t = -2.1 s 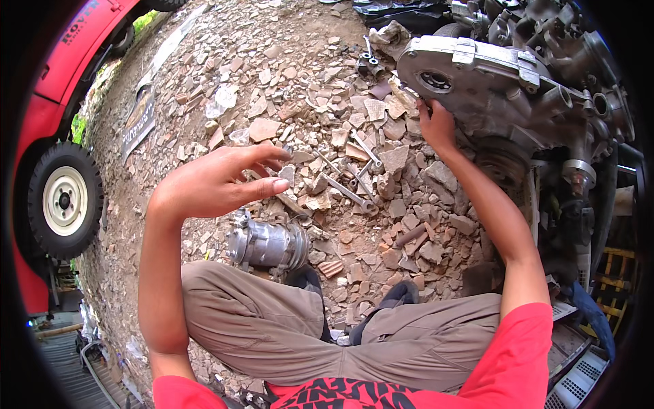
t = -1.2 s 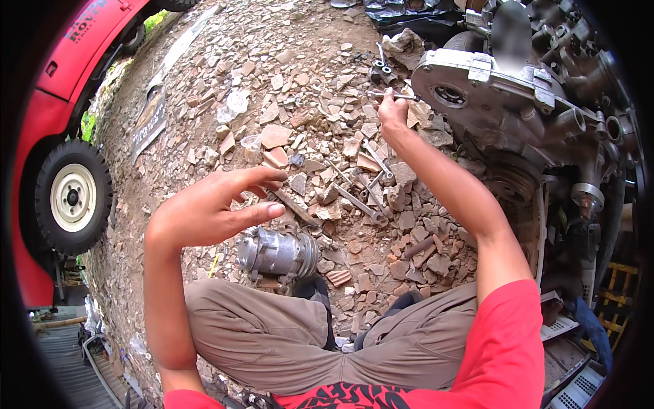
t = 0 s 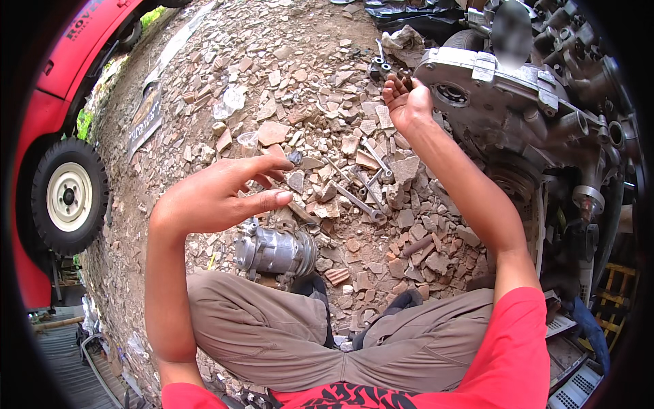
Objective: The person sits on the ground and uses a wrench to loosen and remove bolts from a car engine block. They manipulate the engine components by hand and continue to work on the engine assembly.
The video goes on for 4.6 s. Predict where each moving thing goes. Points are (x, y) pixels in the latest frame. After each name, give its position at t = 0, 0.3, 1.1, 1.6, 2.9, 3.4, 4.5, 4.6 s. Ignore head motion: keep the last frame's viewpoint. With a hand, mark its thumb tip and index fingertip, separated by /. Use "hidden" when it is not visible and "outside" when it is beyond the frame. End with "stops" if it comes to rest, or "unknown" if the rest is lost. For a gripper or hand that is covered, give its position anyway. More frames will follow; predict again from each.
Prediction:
small silver wrench: (401, 78) (408, 86) hidden hidden hidden (381, 83) (384, 78) (384, 78)
left hand: (288, 199)/(290, 170) (288, 192)/(290, 163) (292, 195)/(299, 166) (291, 194)/(294, 168) (258, 217)/(266, 186) (269, 219)/(278, 183) (312, 173)/(316, 152) (311, 173)/(316, 152)
right hand: (413, 80)/(397, 77) (416, 78)/(404, 84) (424, 87)/(420, 101) (428, 101)/(409, 118) (397, 94)/(397, 100) (399, 82)/(393, 79) (403, 79)/(387, 80) (403, 79)/(388, 81)

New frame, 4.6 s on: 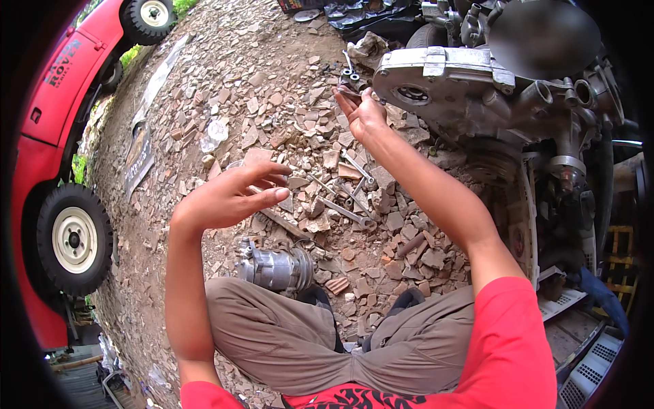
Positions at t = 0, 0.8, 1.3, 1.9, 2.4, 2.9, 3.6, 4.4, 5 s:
small silver wrench: (350, 90) (356, 103) (378, 112) (375, 107) (381, 106) (376, 105) (381, 109) (373, 110) (367, 100)
left hand: (284, 196)/(289, 176) (286, 198)/(292, 179) (287, 210)/(292, 188) (284, 226)/(293, 195) (287, 223)/(296, 192) (277, 212)/(285, 183) (296, 214)/(302, 188) (288, 226)/(297, 192) (296, 230)/(300, 198)
right hand: (369, 88)/(354, 92) (359, 107)/(358, 120) (393, 112)/(402, 117) (396, 113)/(405, 118) (411, 126)/(418, 128) (386, 123)/(389, 126) (387, 119)/(387, 120) (403, 109)/(416, 116) (402, 114)/(416, 119)

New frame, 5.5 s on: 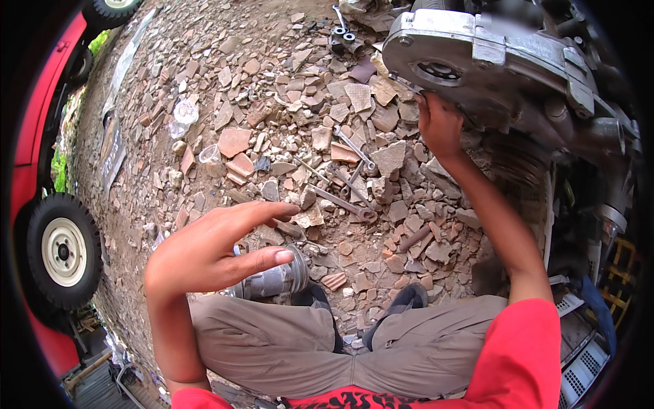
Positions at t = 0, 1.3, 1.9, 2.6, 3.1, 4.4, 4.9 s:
small silver wrench: (406, 84) (411, 89) (393, 132) (358, 248) stops
left hand: (289, 260)/(289, 209) (294, 241)/(300, 202) (283, 271)/(286, 223) (269, 308)/(267, 255) (266, 314)/(263, 262) (270, 331)/(270, 275) (267, 333)/(267, 278)
right hand: (416, 98)/(422, 96) (415, 98)/(425, 108) (403, 124)/(404, 117) (342, 184)/(342, 179) (339, 182)/(339, 175) (418, 87)/(418, 88) (420, 86)/(415, 90)

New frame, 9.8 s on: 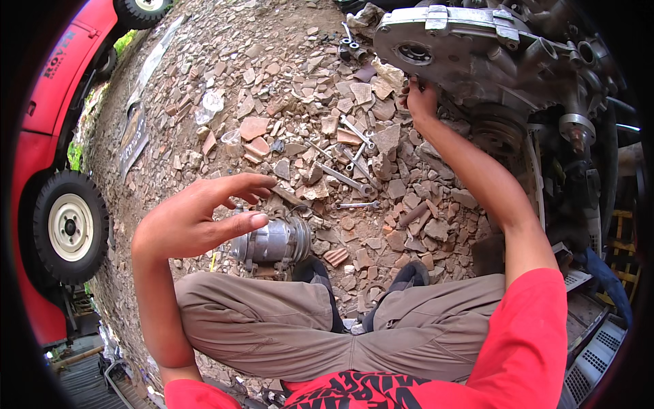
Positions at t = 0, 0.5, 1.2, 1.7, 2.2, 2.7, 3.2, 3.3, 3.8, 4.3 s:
right hand: (412, 75)/(408, 82) (409, 74)/(407, 79) (413, 76)/(406, 82) (414, 74)/(412, 81) (417, 78)/(415, 82) (417, 77)/(399, 72) (417, 76)/(407, 76) (414, 79)/(401, 76) (418, 80)/(398, 73) (417, 77)/(397, 72)

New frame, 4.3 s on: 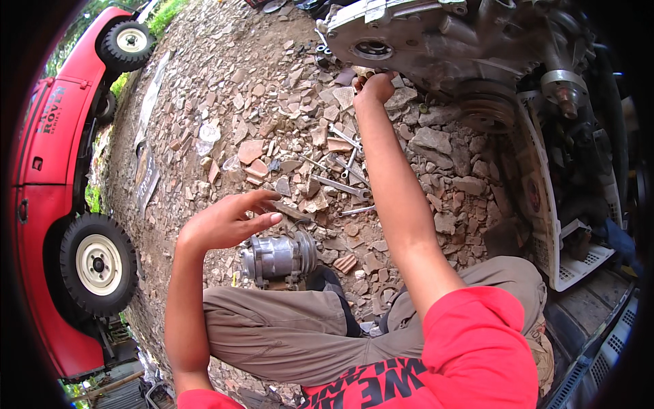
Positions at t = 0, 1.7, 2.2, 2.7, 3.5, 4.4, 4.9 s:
left hand: (278, 219)/(276, 200) (276, 218)/(276, 197) (275, 219)/(277, 199) (276, 219)/(278, 199) (274, 221)/(275, 200) (275, 249)/(276, 215) (264, 250)/(267, 218)
right hand: (392, 70)/(371, 70) (391, 70)/(378, 74) (391, 70)/(376, 71) (391, 71)/(375, 72) (390, 70)/(377, 69) (352, 158)/(350, 154) (352, 135)/(359, 133)

